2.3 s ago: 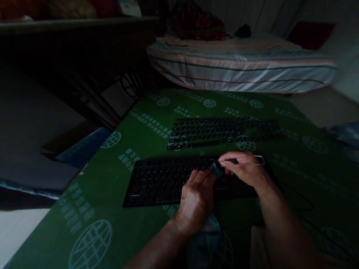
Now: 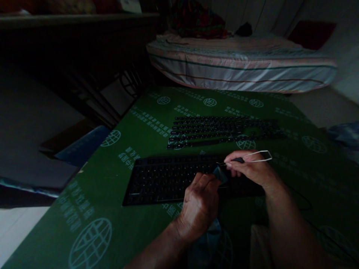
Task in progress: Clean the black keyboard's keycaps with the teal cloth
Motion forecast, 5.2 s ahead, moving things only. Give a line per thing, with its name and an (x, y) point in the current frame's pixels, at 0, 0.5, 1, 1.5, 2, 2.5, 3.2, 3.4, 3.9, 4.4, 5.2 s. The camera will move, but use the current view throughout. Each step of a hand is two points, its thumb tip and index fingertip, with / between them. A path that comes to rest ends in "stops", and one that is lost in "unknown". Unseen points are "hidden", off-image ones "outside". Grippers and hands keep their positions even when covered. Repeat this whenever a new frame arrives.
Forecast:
left hand: (214, 188)/(222, 184) (212, 185)/(221, 181) (212, 185)/(221, 182) (211, 184)/(219, 181) (214, 186)/(222, 182) (209, 183)/(216, 179) (215, 187)/(223, 180) (214, 186)/(223, 179) (211, 185)/(221, 180) (213, 187)/(222, 181) (215, 187)/(225, 180)

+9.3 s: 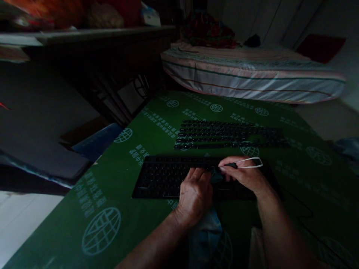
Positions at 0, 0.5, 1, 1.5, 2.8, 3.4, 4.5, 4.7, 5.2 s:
wire keycap puller with black handle: (237, 165) (235, 165) (232, 166) (233, 165) (242, 162) (232, 166) (228, 166) stops
right hand: (220, 169)/(217, 168) (219, 169)/(216, 169) (216, 169)/(213, 170) (217, 168)/(215, 169) (225, 165)/(222, 164) (216, 170)/(213, 169) (213, 168)/(210, 168) stops

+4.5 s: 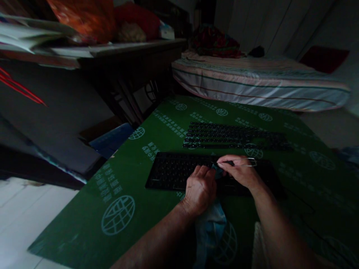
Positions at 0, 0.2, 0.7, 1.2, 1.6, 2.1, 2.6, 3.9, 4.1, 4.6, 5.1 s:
teal cloth: (211, 223) (212, 222) (211, 223) (212, 221) (212, 222) (211, 219) (210, 219) (210, 217) stops
wire keycap puller with black handle: (234, 163) (234, 163) (234, 163) (234, 163) (235, 165) (229, 167) (226, 167) (227, 166) (227, 166) (222, 168) (218, 168)
left hand: (212, 178)/(216, 176) (211, 177)/(215, 176) (210, 176)/(215, 175) (211, 176)/(214, 176) (211, 179)/(215, 179) (207, 179)/(211, 180) (205, 177)/(208, 177) (205, 175)/(207, 176) (205, 177)/(207, 179) (201, 177)/(204, 179) (199, 174)/(202, 175)
right hand: (220, 164)/(217, 165) (220, 164)/(216, 165) (219, 163)/(216, 164) (219, 163)/(217, 164) (219, 166)/(216, 167) (215, 166)/(211, 168) (212, 166)/(208, 168) (213, 164)/(209, 164) (213, 165)/(209, 167) (208, 167)/(203, 168) (207, 165)/(201, 166)

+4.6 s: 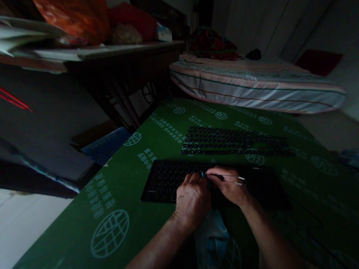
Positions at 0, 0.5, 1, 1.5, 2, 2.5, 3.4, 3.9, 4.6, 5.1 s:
teal cloth: (211, 232) (211, 231) (211, 230) (211, 230) (211, 232) (210, 231) (207, 230) (207, 234) (204, 232) (200, 230)
wire keycap puller with black handle: (224, 177) (219, 178) (219, 177) (220, 177) (223, 175) (217, 179) (214, 179) (215, 173) (218, 180) (210, 181)
left hand: (201, 187)/(205, 189) (199, 183)/(202, 185) (199, 183)/(202, 184) (198, 184)/(201, 184) (200, 190)/(203, 192) (195, 187)/(198, 188) (192, 184)/(195, 185) (193, 189)/(196, 188) (190, 192)/(192, 196) (185, 191)/(189, 194)
right hand: (209, 177)/(204, 177) (207, 174)/(201, 175) (208, 173)/(201, 174) (208, 173)/(201, 174) (208, 174)/(204, 176) (202, 178)/(196, 178) (201, 175)/(195, 177) (201, 173)/(197, 173) (202, 177)/(199, 180) (196, 178)/(192, 181)

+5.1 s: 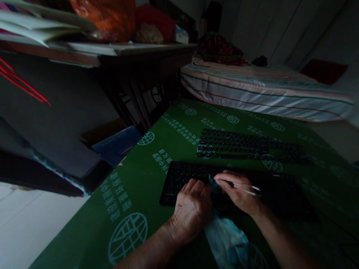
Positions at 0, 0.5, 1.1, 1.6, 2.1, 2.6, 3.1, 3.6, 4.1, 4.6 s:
teal cloth: (226, 237) (225, 238) (224, 237) (224, 238) (221, 236) (219, 236) (217, 236) (215, 234) stops
wire keycap puller with black handle: (234, 185) (231, 184) (231, 183) (228, 185) (223, 185) (224, 173) (225, 179) (221, 182) (214, 183) (217, 179)
left hand: (206, 194)/(209, 197) (205, 191)/(208, 194) (205, 191)/(207, 195) (203, 196)/(205, 200) (201, 190)/(203, 194) (199, 190)/(201, 194) (197, 195)/(200, 198) (192, 194)/(196, 196) (192, 188)/(194, 191) (192, 192)/(194, 195)
right hand: (218, 181)/(213, 184) (216, 178)/(209, 181) (216, 178)/(210, 181) (213, 181)/(206, 183) (208, 180)/(203, 180) (209, 173)/(205, 174) (208, 178)/(205, 182) (206, 178)/(200, 182) (201, 177)/(196, 180) (203, 176)/(197, 179)

